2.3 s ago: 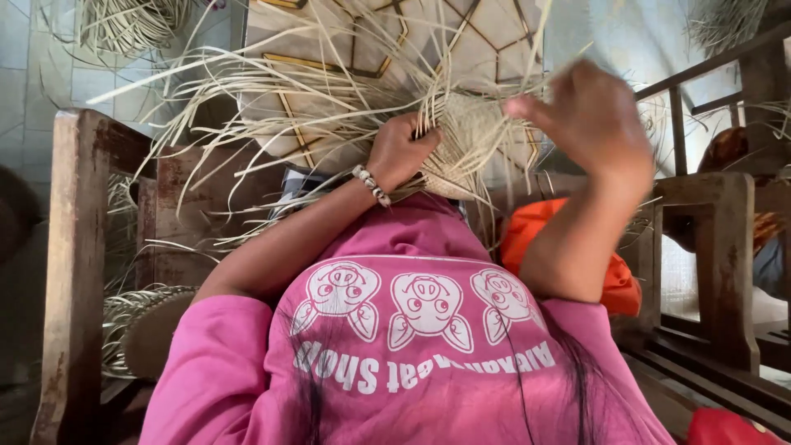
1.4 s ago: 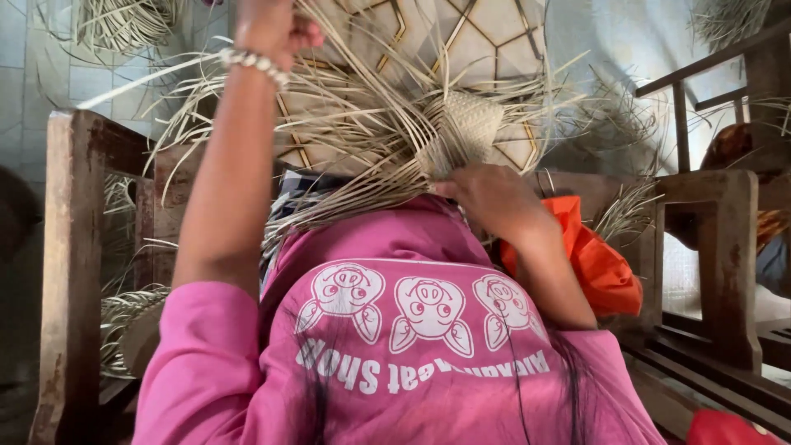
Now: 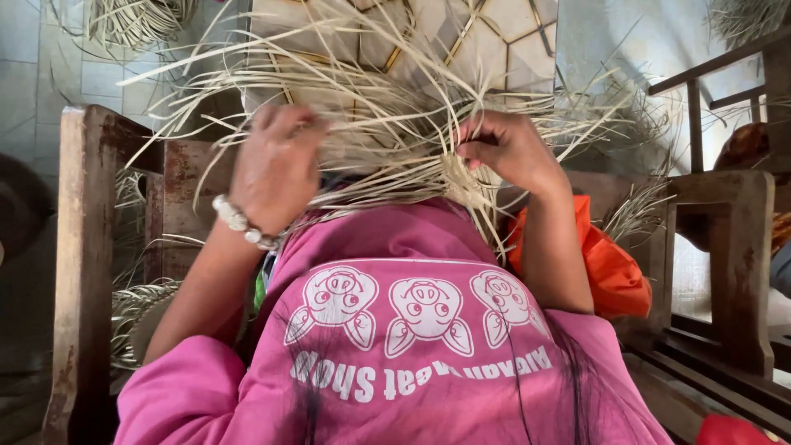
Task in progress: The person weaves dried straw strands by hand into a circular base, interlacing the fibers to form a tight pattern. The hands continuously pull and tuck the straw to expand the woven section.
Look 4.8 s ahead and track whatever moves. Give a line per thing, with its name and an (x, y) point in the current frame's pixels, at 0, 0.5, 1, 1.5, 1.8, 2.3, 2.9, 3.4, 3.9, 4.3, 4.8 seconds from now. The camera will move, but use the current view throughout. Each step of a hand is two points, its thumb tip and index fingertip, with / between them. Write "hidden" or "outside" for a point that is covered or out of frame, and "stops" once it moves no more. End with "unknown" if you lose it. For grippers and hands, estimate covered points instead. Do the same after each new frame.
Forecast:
woven straw piece with loose strands: (460, 158) (480, 136) (482, 137) (480, 140) (483, 139) (484, 138) (479, 143) (472, 150) (477, 147) (483, 131) (472, 147)
left hand: (313, 146)/(328, 135) (401, 111)/(388, 105) (405, 104)/(408, 96) (433, 140)/(432, 135) (450, 133)/(452, 131) (450, 129)/(440, 140) (424, 138)/(423, 139) (427, 123)/(414, 133) (462, 166)/(479, 146) (434, 158)/(455, 140) (472, 173)/(464, 167)
right hand: (460, 153)/(456, 141) (465, 162)/(471, 154) (452, 178)/(461, 170) (463, 184)/(463, 185) (461, 185)/(462, 184) (460, 183)/(462, 183) (491, 157)/(492, 155) (455, 123)/(444, 114) (455, 115)/(445, 97) (425, 198)/(431, 187) (448, 139)/(445, 131)

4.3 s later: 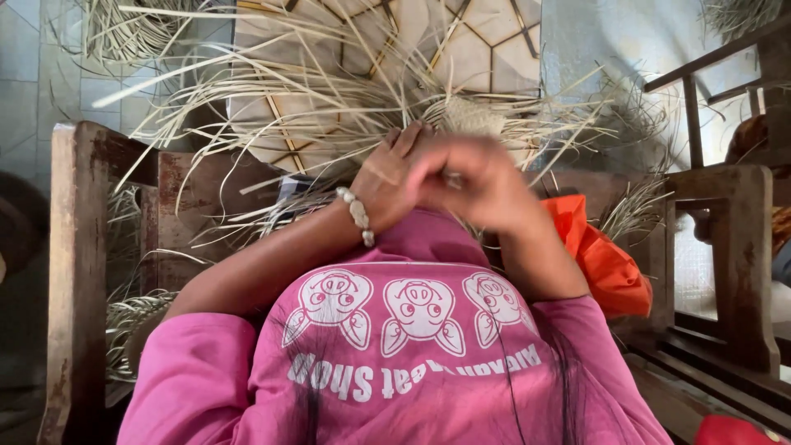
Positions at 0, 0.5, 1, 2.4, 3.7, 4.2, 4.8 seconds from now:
woven straw piece with loose strands: (462, 136) (454, 152) (433, 154) (432, 161) (456, 158) stops
left hand: (419, 164)/(439, 145) (454, 178)/(447, 171) (405, 143)/(410, 136) unknown
right hand: (403, 205)/(407, 194) (431, 145)/(427, 137) (429, 143)/(431, 140) (428, 144)/(422, 146) (446, 173)/(451, 171) (432, 143)/(433, 136) (434, 171)/(448, 178)

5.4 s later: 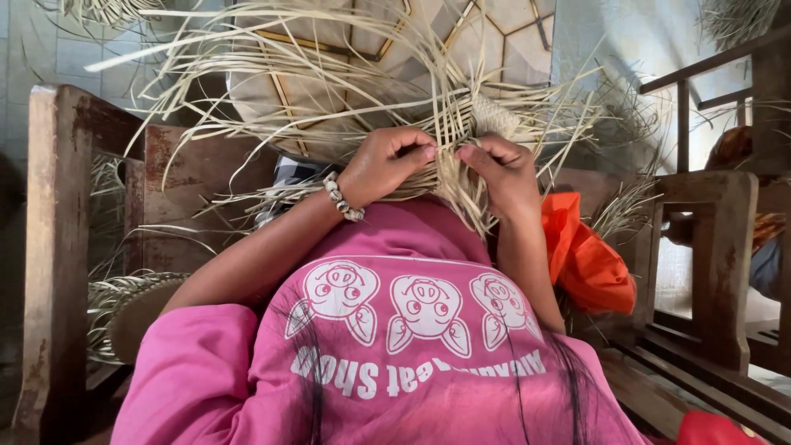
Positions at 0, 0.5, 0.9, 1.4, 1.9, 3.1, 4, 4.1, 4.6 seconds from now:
woven straw piece with loose strands: (465, 146) (463, 146) (458, 149) (458, 150) (456, 150) (450, 154) stops
left hand: (433, 150)/(441, 152) (429, 151)/(434, 147) (426, 150)/(429, 146) (422, 154)/(426, 150) (418, 151)/(423, 148) (418, 149)/(424, 144) (401, 135)/(409, 125) (400, 145)/(413, 138) (420, 154)/(416, 159)
right hand: (459, 145)/(462, 152) (475, 141)/(475, 151) (437, 157)/(436, 139) (464, 128)/(470, 118) (458, 139)/(461, 131) (418, 128)/(422, 128) (433, 136)/(432, 126) (435, 130)/(434, 121) (445, 124)/(435, 98)

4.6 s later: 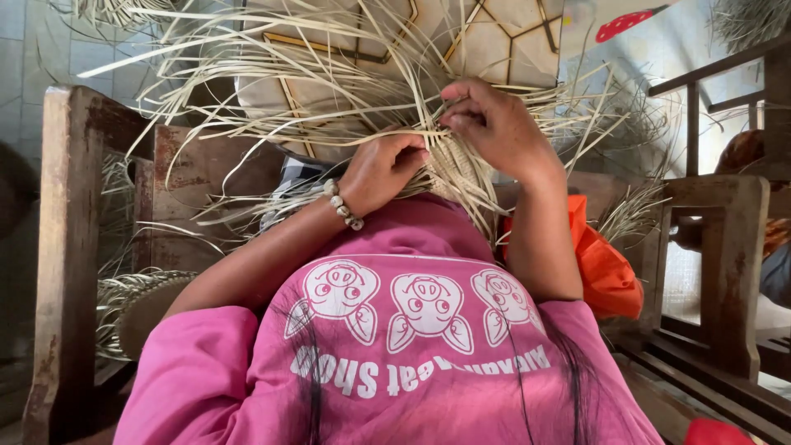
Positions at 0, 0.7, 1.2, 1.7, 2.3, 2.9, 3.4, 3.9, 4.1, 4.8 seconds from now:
left hand: (425, 155)/(422, 159) (421, 150)/(413, 153) (422, 162)/(421, 156) (427, 158)/(432, 155) (420, 156)/(426, 152) (432, 157)/(432, 152) (436, 143)/(439, 143) (430, 139)/(436, 141) (430, 141)/(434, 142) (427, 145)/(426, 135)
right hand: (450, 124)/(441, 99) (442, 148)/(422, 106) (438, 151)/(429, 115) (439, 153)/(455, 147) (437, 162)/(453, 156) (435, 151)/(448, 153) (444, 113)/(469, 105) (439, 107)/(451, 97) (427, 124)/(427, 112) (443, 150)/(441, 142)

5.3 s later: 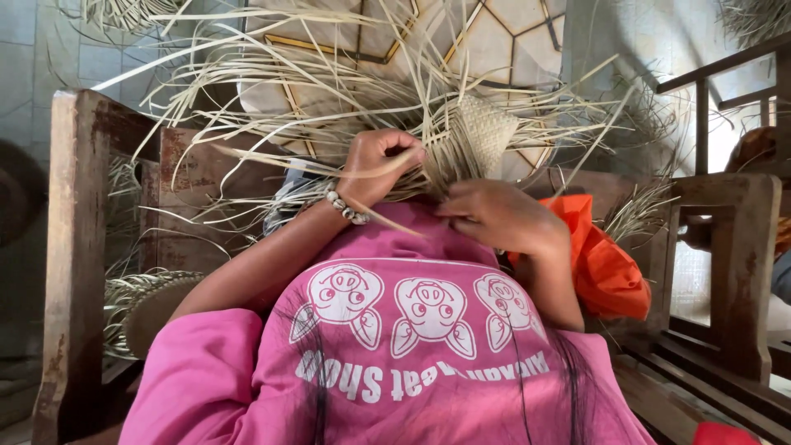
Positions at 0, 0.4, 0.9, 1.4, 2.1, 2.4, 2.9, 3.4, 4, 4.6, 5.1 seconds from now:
woven straw piece with loose strands: (465, 141) (465, 138) (470, 137) (457, 111) (454, 120) (459, 116) (456, 117) (450, 127) (450, 130) (458, 160) (465, 172)
left hand: (423, 149)/(424, 145) (418, 169)/(411, 156) (437, 137)/(424, 139) (417, 125)/(412, 122) (426, 103)/(415, 97) (452, 106)/(443, 110) (445, 112)/(440, 97) (413, 129)/(403, 132) (418, 128)/(413, 122) (431, 155)/(433, 160) (442, 175)/(444, 184)
right hand: (456, 222)/(442, 217) (446, 202)/(435, 202) (452, 213)/(444, 216) (445, 186)/(428, 172) (467, 113)/(468, 101) (474, 108)/(468, 108) (623, 91)/(607, 64) (449, 81)/(430, 75) (458, 121)/(433, 102) (457, 146)/(452, 147) (467, 165)/(456, 153)

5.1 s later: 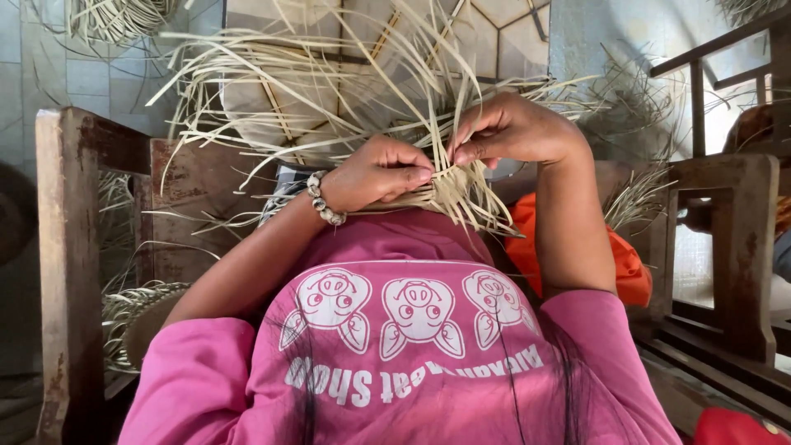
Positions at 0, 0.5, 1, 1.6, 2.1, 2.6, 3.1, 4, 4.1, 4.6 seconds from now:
woven straw piece with loose strands: (455, 171) (460, 172) (462, 170) (455, 165) (463, 147) (464, 145) (462, 145) (452, 155) (449, 155) (458, 141)
left hand: (431, 174)/(434, 184) (437, 178)/(447, 189) (432, 176)/(443, 177) (425, 183)/(439, 183) (421, 168)/(433, 170) (417, 165)/(428, 170) (412, 165)/(424, 161) (424, 153)/(419, 151) (420, 152)/(413, 152) (413, 150)/(407, 152)
right hand: (456, 163)/(445, 151) (456, 160)/(447, 150) (445, 160)/(441, 164) (424, 144)/(423, 142) (446, 204)/(439, 208) (449, 211)/(441, 209) (432, 175)/(437, 182) (418, 143)/(424, 135) (424, 139)/(427, 132) (418, 197)/(426, 193)

